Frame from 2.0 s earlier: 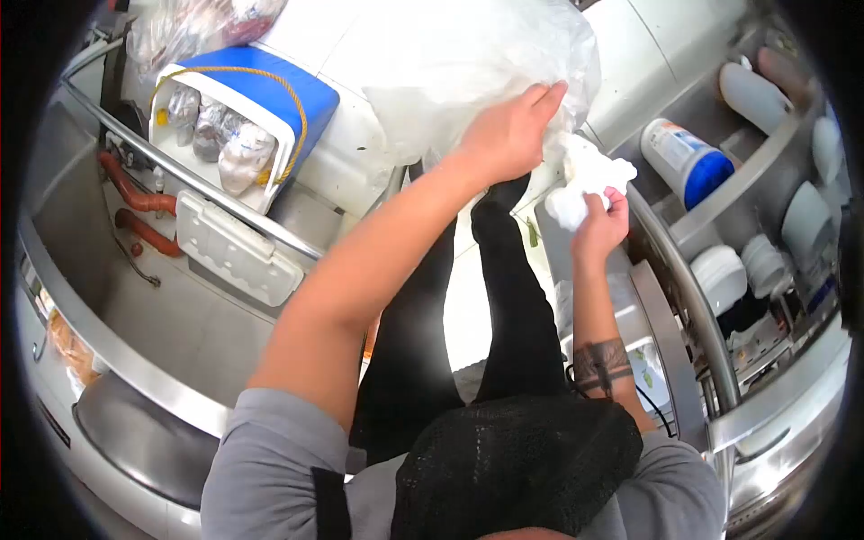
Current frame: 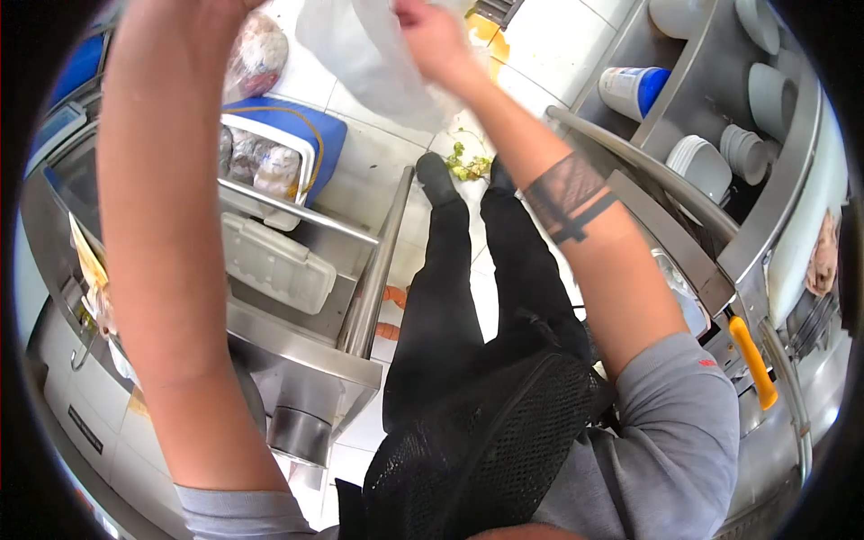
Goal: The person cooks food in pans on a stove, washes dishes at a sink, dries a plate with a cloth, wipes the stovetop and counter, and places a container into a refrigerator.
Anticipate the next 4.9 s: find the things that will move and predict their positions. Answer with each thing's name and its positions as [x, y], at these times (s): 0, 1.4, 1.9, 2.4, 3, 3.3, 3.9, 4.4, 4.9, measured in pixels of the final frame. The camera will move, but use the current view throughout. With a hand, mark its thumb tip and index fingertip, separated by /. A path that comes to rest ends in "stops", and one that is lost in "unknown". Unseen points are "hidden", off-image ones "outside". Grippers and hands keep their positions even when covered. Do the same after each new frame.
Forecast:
large translucent plastic bag: hidden [556, 211] [579, 429] [648, 451] [696, 386] [662, 333] [630, 250] [639, 316] [643, 311]

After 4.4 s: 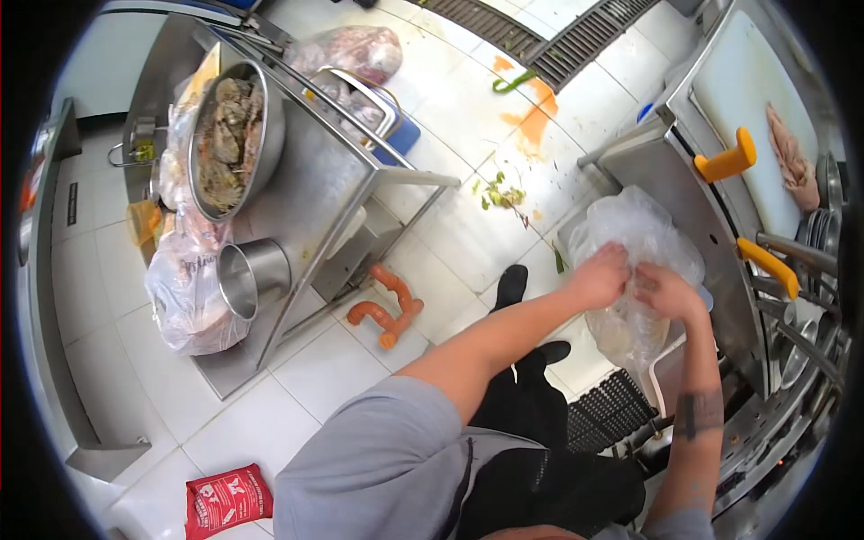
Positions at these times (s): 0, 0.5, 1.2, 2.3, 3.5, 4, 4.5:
large translucent plastic bag: [632, 263] [636, 264] [656, 260] hidden hidden hidden hidden
grey swing lid of trash bin: [654, 301] [654, 301] [695, 292] [634, 508] hidden hidden hidden
left hand: [624, 285]/[629, 271] [628, 282]/[632, 279] [619, 290]/[637, 273] [611, 508]/[626, 503] outside outside outside
right hand: [642, 301]/[641, 275] [632, 329]/[641, 312] [649, 310]/[648, 310] [491, 516]/[487, 512] outside outside/[407, 539] outside

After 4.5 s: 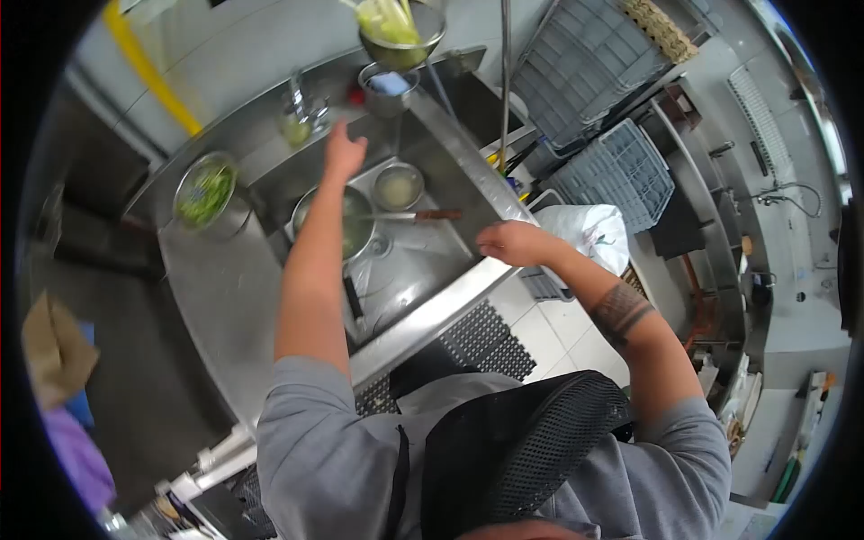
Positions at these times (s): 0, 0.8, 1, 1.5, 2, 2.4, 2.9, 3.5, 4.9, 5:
blue long-handled dustpan: hidden hidden hidden [513, 183] [513, 183] [513, 183] [513, 183] [526, 175] outside outside
left hand: [362, 139]/[340, 120] [351, 181]/[354, 175] [335, 141]/[333, 140] [324, 146]/[352, 145] [332, 126]/[342, 134] [324, 92]/[333, 95] [375, 247]/[363, 251] [435, 274]/[426, 272] [525, 533]/[518, 532] outside
right hand: [488, 251]/[485, 245] [272, 148]/[276, 160] [280, 159]/[285, 169] [304, 116]/[303, 126] [362, 159]/[360, 149] [520, 169]/[514, 173] [545, 157]/[547, 154] [564, 148]/[562, 146] outside outside

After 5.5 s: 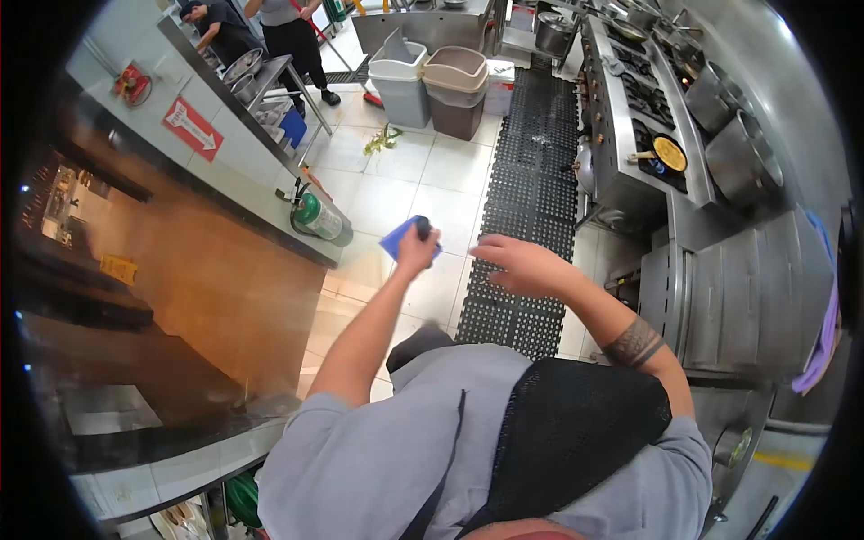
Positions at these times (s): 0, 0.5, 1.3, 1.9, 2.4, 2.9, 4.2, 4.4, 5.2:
blue long-handled dustpan: [408, 242] [374, 167] [398, 106] hidden hidden hidden hidden hidden hidden
grey wiping cloth: [612, 65] [612, 65] [612, 65] [612, 65] [612, 65] [610, 68] [673, 101] [666, 89] [613, 68]
left hand: [438, 233]/[432, 233] [370, 176]/[367, 173] [460, 132]/[459, 133] [591, 15]/[606, 38] [572, 5]/[580, 15] [560, 26]/[557, 31] [548, 16]/[547, 18] [544, 9]/[542, 10] [570, 24]/[567, 26]
right hand: [499, 276]/[480, 254] [566, 284]/[571, 291] [555, 218]/[556, 225] [601, 87]/[600, 91] [598, 62]/[600, 60] [605, 63]/[610, 57] [672, 92]/[677, 97] [662, 79]/[662, 83] [609, 59]/[616, 61]

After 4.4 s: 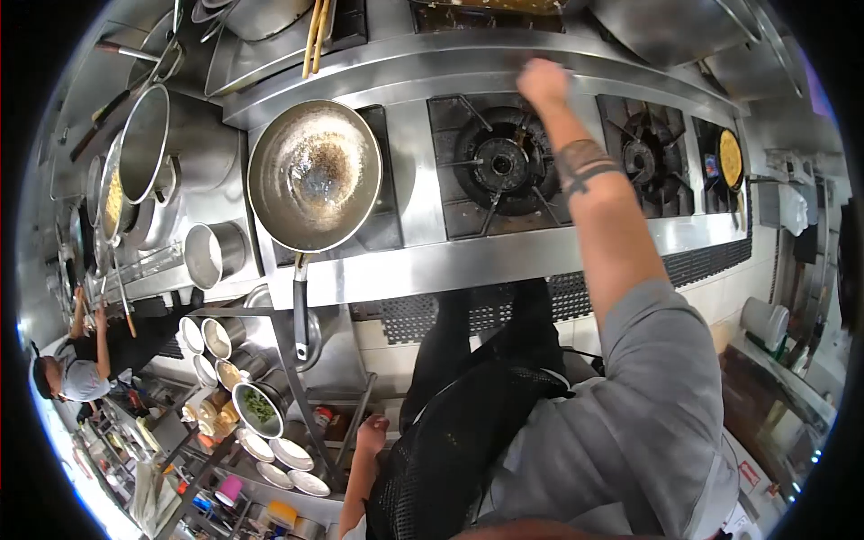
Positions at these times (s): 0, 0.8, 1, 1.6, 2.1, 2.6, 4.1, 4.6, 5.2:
grey wiping cloth: [540, 67] [618, 243] [706, 219] [691, 225] [682, 229] [671, 236] stops
small frying pan with omelette: [730, 158] [730, 158] [730, 158] [730, 158] [732, 160] [738, 180] hidden outside [682, 167]
left hand: [384, 420]/[383, 417] [434, 365]/[431, 362] [459, 351]/[454, 348] [693, 273]/[700, 255] [692, 259]/[694, 247] [694, 285]/[693, 271] [436, 400]/[440, 397] [402, 387]/[401, 384] [383, 376]/[385, 368]
right hand: [531, 77]/[534, 76] [628, 265]/[627, 247] [706, 239]/[714, 227] [707, 244]/[708, 230] [743, 227]/[744, 221] [741, 228]/[739, 238] unknown

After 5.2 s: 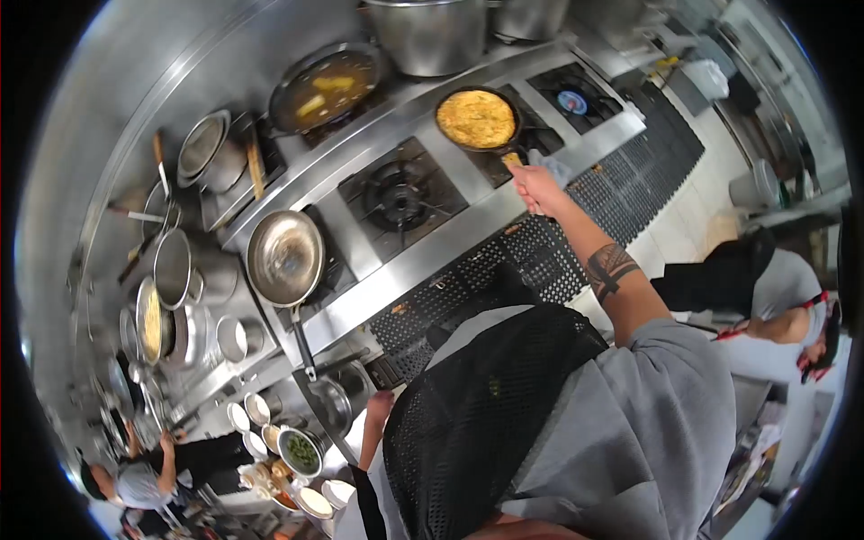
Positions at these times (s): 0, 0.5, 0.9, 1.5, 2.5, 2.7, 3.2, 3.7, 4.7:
grey wiping cloth: [553, 167] [553, 167] [553, 167] [561, 132] [461, 178] [480, 219] [456, 238] hidden hidden
small frying pan with omelette: [477, 119] [587, 87] [581, 88] stops
left hand: [396, 398]/[395, 391] [468, 335]/[468, 336] [477, 316]/[479, 318] [467, 367]/[465, 368] [553, 323]/[546, 330] [560, 335]/[558, 343] [524, 386]/[519, 393] [526, 453]/[523, 455] [549, 507]/[549, 507]
right hand: [510, 165]/[519, 183] [601, 123]/[602, 129] [589, 132]/[592, 120] [565, 133]/[561, 123] [471, 192]/[464, 188] [504, 222]/[485, 224] [481, 242]/[456, 248] [409, 284]/[395, 285] [367, 350]/[357, 356]

